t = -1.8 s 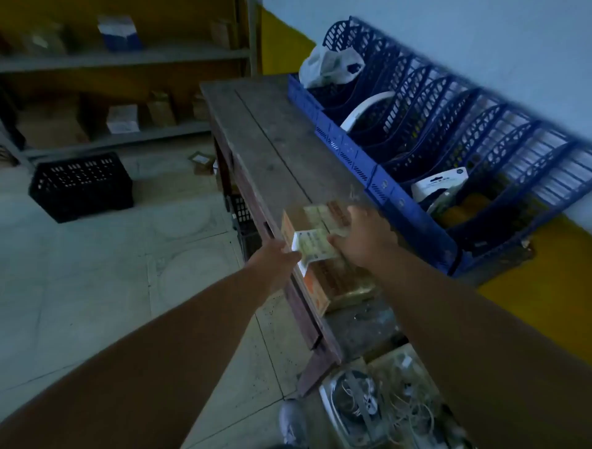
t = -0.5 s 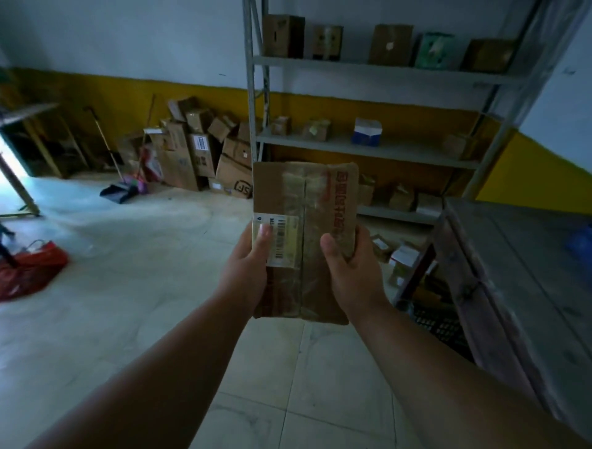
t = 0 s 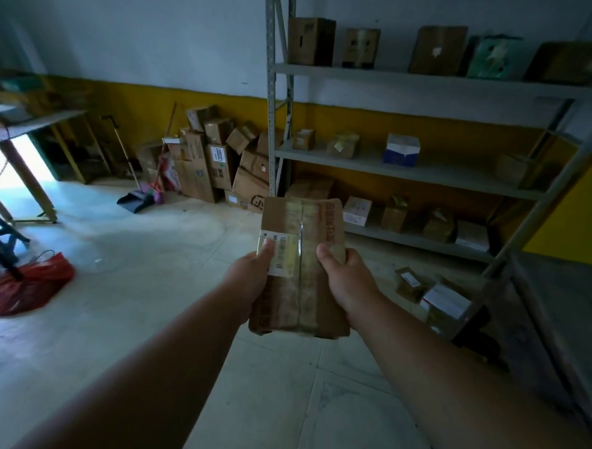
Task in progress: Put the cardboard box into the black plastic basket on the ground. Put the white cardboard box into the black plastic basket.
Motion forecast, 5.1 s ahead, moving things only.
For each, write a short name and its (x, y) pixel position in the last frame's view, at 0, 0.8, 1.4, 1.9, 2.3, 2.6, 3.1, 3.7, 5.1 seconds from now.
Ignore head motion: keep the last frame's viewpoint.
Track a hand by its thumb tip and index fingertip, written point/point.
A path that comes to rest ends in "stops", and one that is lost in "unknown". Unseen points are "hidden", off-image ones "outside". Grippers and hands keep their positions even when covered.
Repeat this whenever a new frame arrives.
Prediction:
brown taped cardboard box with red print: (301, 267) (273, 171) (292, 150) (295, 186) (296, 232) (294, 249) (288, 258) (289, 239) hidden
left hand: (271, 239)/(285, 263) (258, 157)/(263, 168) (283, 146)/(283, 145) (287, 185)/(288, 182) (289, 231)/(288, 225) (288, 250)/(289, 246) (285, 259)/(283, 260) (287, 241)/(288, 240) (327, 138)/(331, 138)
right hand: (319, 240)/(326, 248) (284, 162)/(289, 166) (300, 148)/(303, 150) (301, 184)/(304, 188) (305, 234)/(310, 236) (299, 253)/(300, 254) (295, 261)/(297, 264) (296, 241)/(300, 237) (332, 151)/(350, 142)

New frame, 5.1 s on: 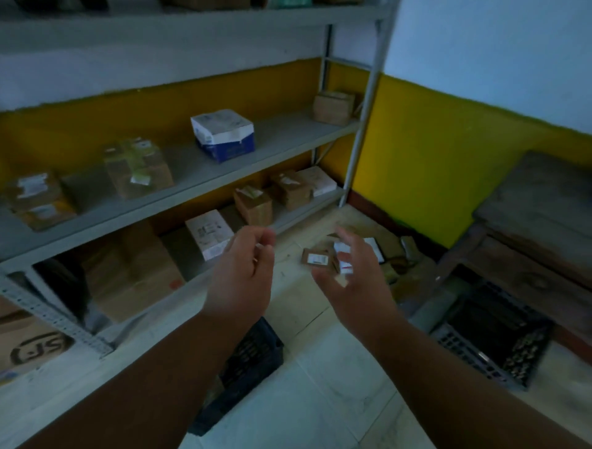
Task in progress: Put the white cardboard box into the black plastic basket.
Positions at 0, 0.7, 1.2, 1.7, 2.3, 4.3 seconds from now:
white cardboard box with red handle: (361, 252) (361, 252) (361, 252) (361, 252) (361, 252) (349, 148)
left hand: (268, 245)/(276, 239) (379, 210)/(387, 204) (368, 162)/(370, 154) (377, 142)/(380, 137) (355, 212)/(356, 211) (327, 143)/(329, 150)
right hand: (311, 269)/(332, 225) (399, 225)/(414, 200) (383, 166)/(394, 160) (382, 142)/(388, 144) (361, 216)/(367, 220) (371, 151)/(367, 147)

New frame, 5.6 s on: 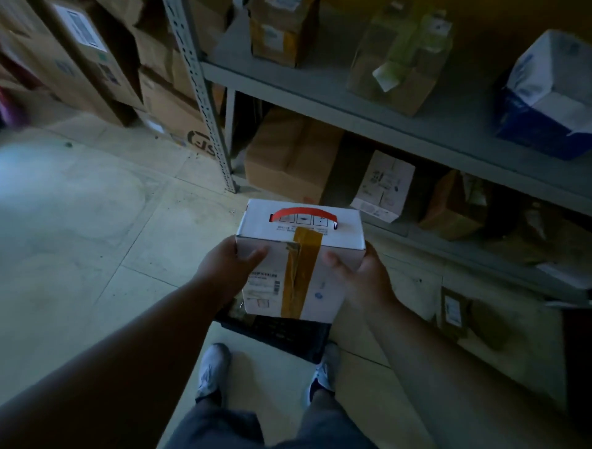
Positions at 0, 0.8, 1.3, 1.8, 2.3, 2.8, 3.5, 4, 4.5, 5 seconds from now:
white cardboard box with red handle: (298, 261) (293, 300) (294, 303) (294, 304) (292, 301) (306, 291) (310, 289) (310, 297) (319, 305) (321, 304)
left hand: (264, 246)/(259, 250) (279, 275)/(279, 276) (279, 271)/(277, 274) (277, 277)/(272, 273) (277, 275)/(275, 275) (297, 273)/(302, 282) (303, 280)/(308, 286) (300, 296)/(305, 291) (311, 307)/(315, 304) (314, 301)/(309, 285)
right hand: (322, 251)/(340, 239) (320, 281)/(334, 290) (317, 279)/(332, 286) (315, 283)/(328, 290) (301, 279)/(322, 262) (290, 296)/(324, 285) (315, 292)/(327, 295) (312, 308)/(317, 310) (322, 316)/(328, 319) (329, 305)/(336, 300)

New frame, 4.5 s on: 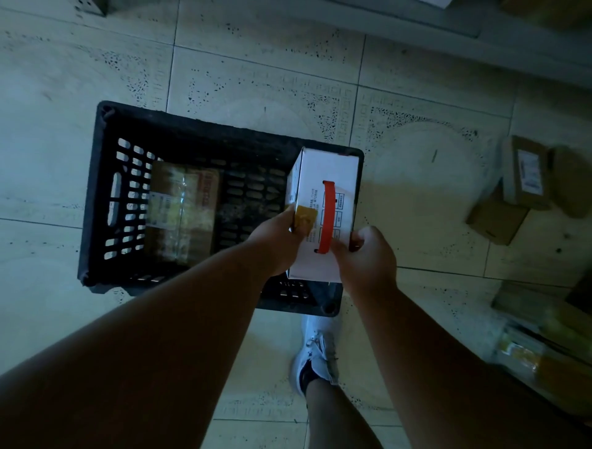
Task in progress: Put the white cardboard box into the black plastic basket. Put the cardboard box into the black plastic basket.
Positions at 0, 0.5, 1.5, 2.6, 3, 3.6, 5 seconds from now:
flat brown box with white and blue label: (541, 315) (541, 315) (541, 315) (541, 315) (541, 315) (554, 314) outside
left hand: (307, 223)/(313, 215) (313, 218)/(291, 178) unknown
right hand: (332, 236)/(346, 239) (355, 221)/(370, 202) unknown

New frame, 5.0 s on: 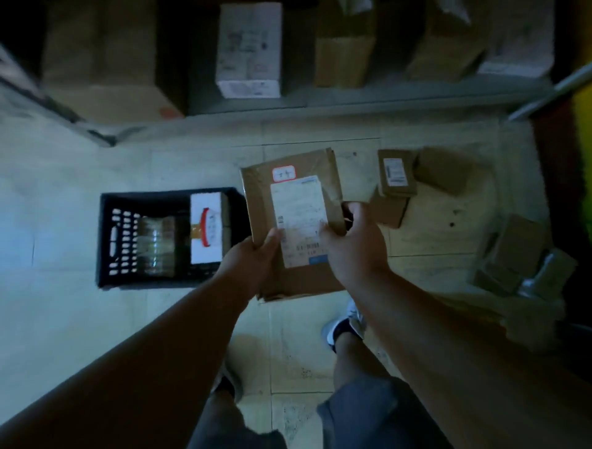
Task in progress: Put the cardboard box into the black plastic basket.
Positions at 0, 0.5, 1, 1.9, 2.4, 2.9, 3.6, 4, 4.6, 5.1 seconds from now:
flat brown box with white and blue label: (296, 224) (32, 325) (60, 255) (183, 236) (189, 232) (184, 233) (85, 237) hidden hidden hidden
left hand: (275, 227)/(276, 240) (13, 329)/(22, 339) (59, 273)/(52, 255) (173, 240)/(176, 238) (176, 249)/(178, 235) (165, 257)/(170, 247) (71, 241)/(79, 214) outside outside/(562, 420) outside
right hand: (320, 218)/(338, 206) (59, 318)/(82, 299) (76, 267)/(98, 220) (166, 261)/(173, 240) (183, 261)/(184, 250) (181, 261)/(187, 252) (93, 233)/(106, 213) outside unknown

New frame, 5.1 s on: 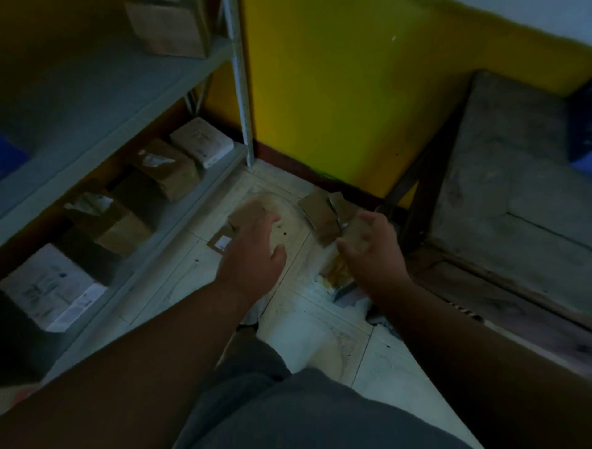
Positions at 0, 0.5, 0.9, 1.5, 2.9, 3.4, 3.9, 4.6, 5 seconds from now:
long brown box with yellow tape and barcode label: (339, 275) (339, 275) (339, 275) (346, 265) (262, 123) (196, 235) outside outside outside
left hand: (280, 245)/(276, 218) (309, 175)/(312, 160) (321, 232)/(320, 224) (315, 249)/(315, 245) (238, 99)/(231, 102) (188, 231)/(163, 236) outside outside outside
right hand: (336, 240)/(358, 213) (329, 187)/(350, 188) (321, 242)/(344, 239) (325, 267)/(350, 267) (280, 115)/(274, 131) (212, 208)/(211, 228) outside outside outside

